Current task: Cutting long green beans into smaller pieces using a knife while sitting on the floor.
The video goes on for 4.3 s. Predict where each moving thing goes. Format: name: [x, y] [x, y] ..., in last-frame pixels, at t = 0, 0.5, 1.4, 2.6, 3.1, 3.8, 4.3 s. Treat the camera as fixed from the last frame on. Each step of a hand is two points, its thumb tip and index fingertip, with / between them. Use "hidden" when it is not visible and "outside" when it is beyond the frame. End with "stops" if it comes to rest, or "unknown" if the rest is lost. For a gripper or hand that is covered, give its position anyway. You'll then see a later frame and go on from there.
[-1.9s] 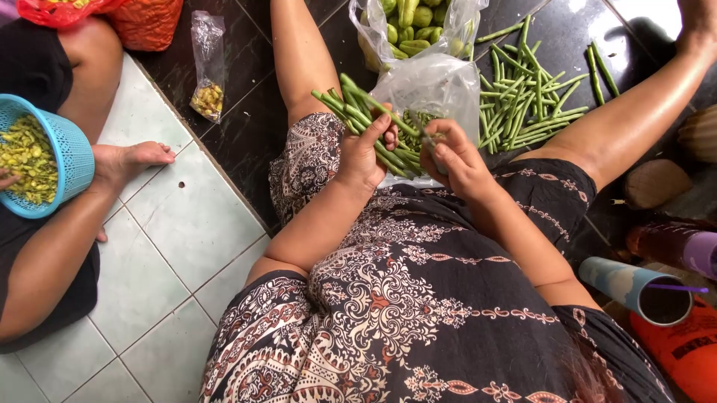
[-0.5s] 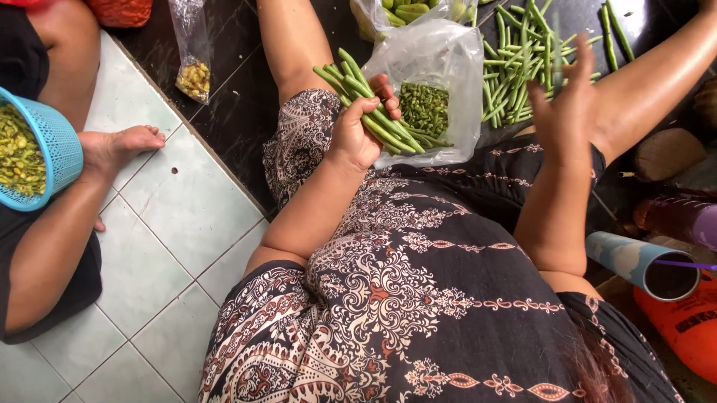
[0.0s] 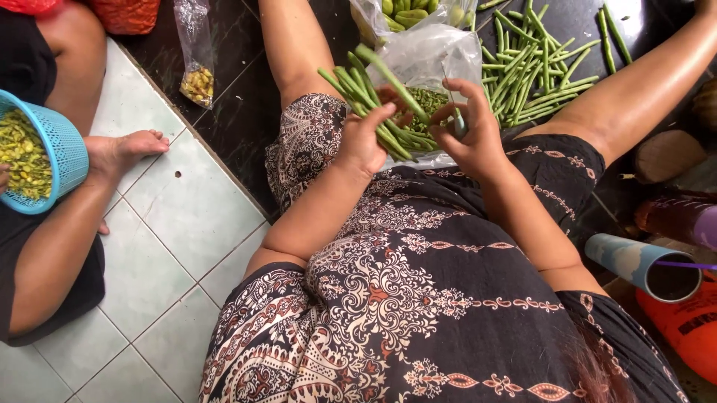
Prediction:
small kitchen knife: [454, 109] [420, 124] [422, 116] [429, 118] [417, 116] [414, 117] [460, 100]
left hand: [393, 109]/[392, 91] [389, 88]/[389, 86] [392, 97]/[388, 100] [397, 101]/[402, 94] [393, 101]/[390, 102] [394, 101]/[388, 102] [399, 127]/[403, 120]
right hand: [435, 131]/[447, 82] [438, 142]/[437, 100] [438, 135]/[428, 99] [452, 135]/[432, 104] [437, 134]/[423, 97] [432, 131]/[420, 105] [477, 113]/[452, 86]

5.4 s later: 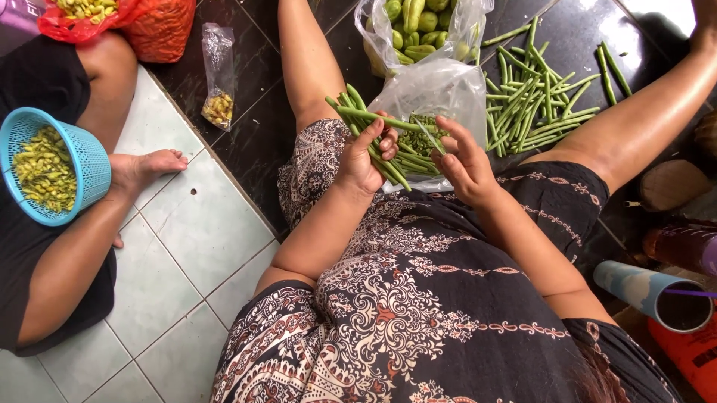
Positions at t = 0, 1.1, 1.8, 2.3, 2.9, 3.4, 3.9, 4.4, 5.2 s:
small kitchen knife: [432, 139] [427, 141] [439, 118] [434, 132] [433, 124] [434, 128] [487, 133] [448, 153] [429, 141]
bunch of long green beans: [367, 134] [370, 137] [386, 142] [376, 137] [375, 132] [366, 130] [379, 134] [382, 132] [379, 142]
left hand: [381, 124]/[384, 117] [386, 124]/[390, 119] [407, 140]/[411, 136] [397, 130]/[399, 123] [399, 130]/[393, 127] [391, 127]/[385, 125] [396, 131]/[402, 119] [393, 119]/[401, 102] [402, 129]/[401, 123]
right hand: [449, 156]/[438, 121] [445, 158]/[428, 141] [454, 134]/[440, 120] [426, 154]/[434, 112] [440, 149]/[439, 126] [434, 151]/[442, 108] [471, 136]/[499, 99] [434, 165]/[449, 115] [444, 158]/[432, 131]

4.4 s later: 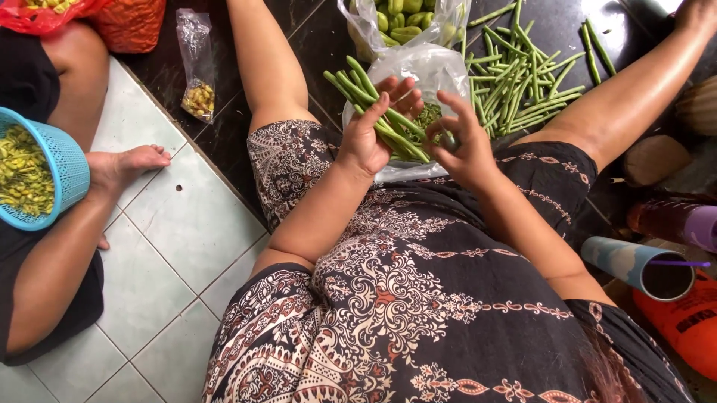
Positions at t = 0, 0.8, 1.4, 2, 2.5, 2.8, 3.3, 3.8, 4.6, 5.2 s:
small kitchen knife: [441, 134] [422, 121] [428, 120] [416, 141] [457, 110] [453, 104] [423, 118] [418, 122] [419, 131] [409, 157]
bunch of long green beans: [374, 112] [371, 125] [370, 126] [377, 127] [366, 128] [353, 126] [354, 121] [358, 120] [366, 123] [380, 129]
left hand: [385, 98]/[393, 81] [394, 111]/[394, 106] [398, 114]/[394, 108] [401, 116]/[400, 112] [393, 146]/[394, 135] [352, 120]/[381, 112] [380, 112]/[378, 108] [382, 107]/[379, 108] [393, 112]/[384, 118] [411, 143]/[402, 142]
right hand: [427, 148]/[442, 94] [438, 139]/[425, 111] [440, 134]/[428, 113] [428, 146]/[412, 136] [472, 122]/[453, 90] [468, 118]/[451, 98] [437, 129]/[422, 114] [430, 138]/[418, 115] [431, 141]/[416, 124] [422, 157]/[406, 153]

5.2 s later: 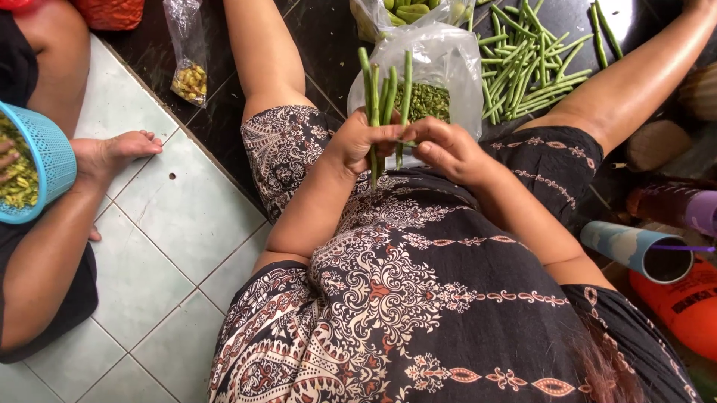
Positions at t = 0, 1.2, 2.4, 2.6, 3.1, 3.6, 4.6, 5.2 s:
small kitchen knife: [408, 142] [552, 85] [427, 114] [427, 110] [433, 111] [425, 121] [454, 92] [431, 109]
bunch of long green beans: [376, 112] [372, 111] [375, 114] [375, 115] [374, 120] [378, 118] [358, 114] [377, 114]
left hand: [411, 127]/[401, 126] [389, 101]/[401, 85] [396, 100]/[397, 90] [395, 101]/[396, 91] [397, 101]/[399, 91] [404, 105]/[401, 87] [333, 86]/[372, 77] [405, 100]/[402, 98]
right hand: [422, 142]/[405, 138] [525, 85]/[578, 46] [439, 126]/[427, 102] [437, 126]/[426, 101] [439, 120]/[428, 97] [435, 127]/[420, 115] [465, 101]/[447, 95] [444, 124]/[432, 97]

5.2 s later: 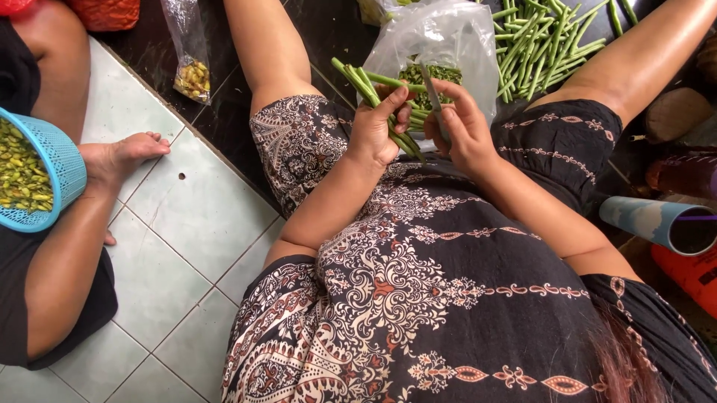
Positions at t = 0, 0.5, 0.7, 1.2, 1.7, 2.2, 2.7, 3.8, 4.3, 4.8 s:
small kitchen knife: [432, 96] [422, 95] [422, 96] [424, 94] [439, 81] [452, 94] [450, 90] [456, 92] [486, 56] [440, 95]
bunch of long green beans: [376, 104] [375, 104] [374, 105] [374, 105] [388, 112] [371, 106] [369, 108] [395, 91] [388, 91] [389, 96]
left hand: [405, 88]/[403, 86] [405, 92]/[397, 95] [405, 92]/[398, 95] [415, 98]/[408, 98] [418, 125]/[425, 117] [402, 118]/[411, 104] [400, 117]/[408, 103] [415, 78]/[426, 61] [423, 91]/[420, 84] [419, 83]/[416, 86]
right hand: [447, 111]/[433, 83] [439, 115]/[425, 90] [440, 113]/[426, 91] [441, 109]/[426, 95] [451, 96]/[443, 97] [458, 109]/[454, 81] [452, 106]/[456, 69] [442, 130]/[450, 82] [460, 96]/[474, 62] [458, 108]/[447, 74]

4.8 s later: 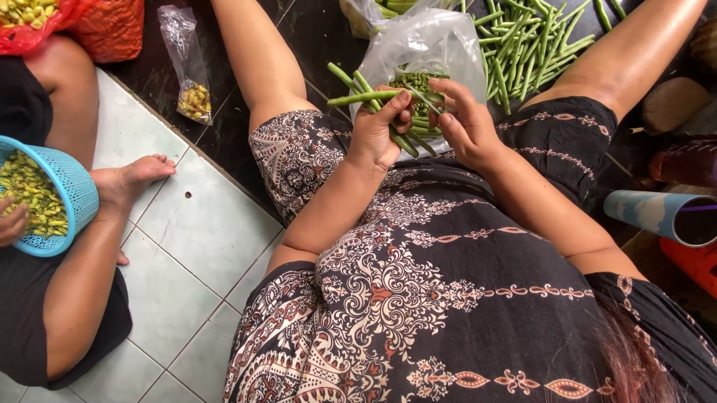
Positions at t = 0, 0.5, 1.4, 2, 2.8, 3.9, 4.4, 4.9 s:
small kitchen knife: [427, 102] [428, 100] [425, 103] [440, 90] [449, 93] [427, 96] stops
bunch of long green beans: [379, 106] [376, 107] [384, 111] [384, 111] [420, 114] [377, 100] [375, 101] [382, 103]
left hand: [406, 92]/[404, 95] [410, 94]/[402, 99] [402, 101]/[406, 98] [399, 105]/[405, 105] [428, 146]/[415, 142] [403, 84]/[401, 83] [406, 86]/[402, 87] [413, 91]/[414, 93]
right hand: [444, 113]/[431, 81] [443, 112]/[427, 92] [440, 109]/[425, 110] [446, 103]/[437, 75] [428, 111]/[439, 100] [445, 116]/[437, 84] [445, 112]/[432, 82] [450, 107]/[432, 101]

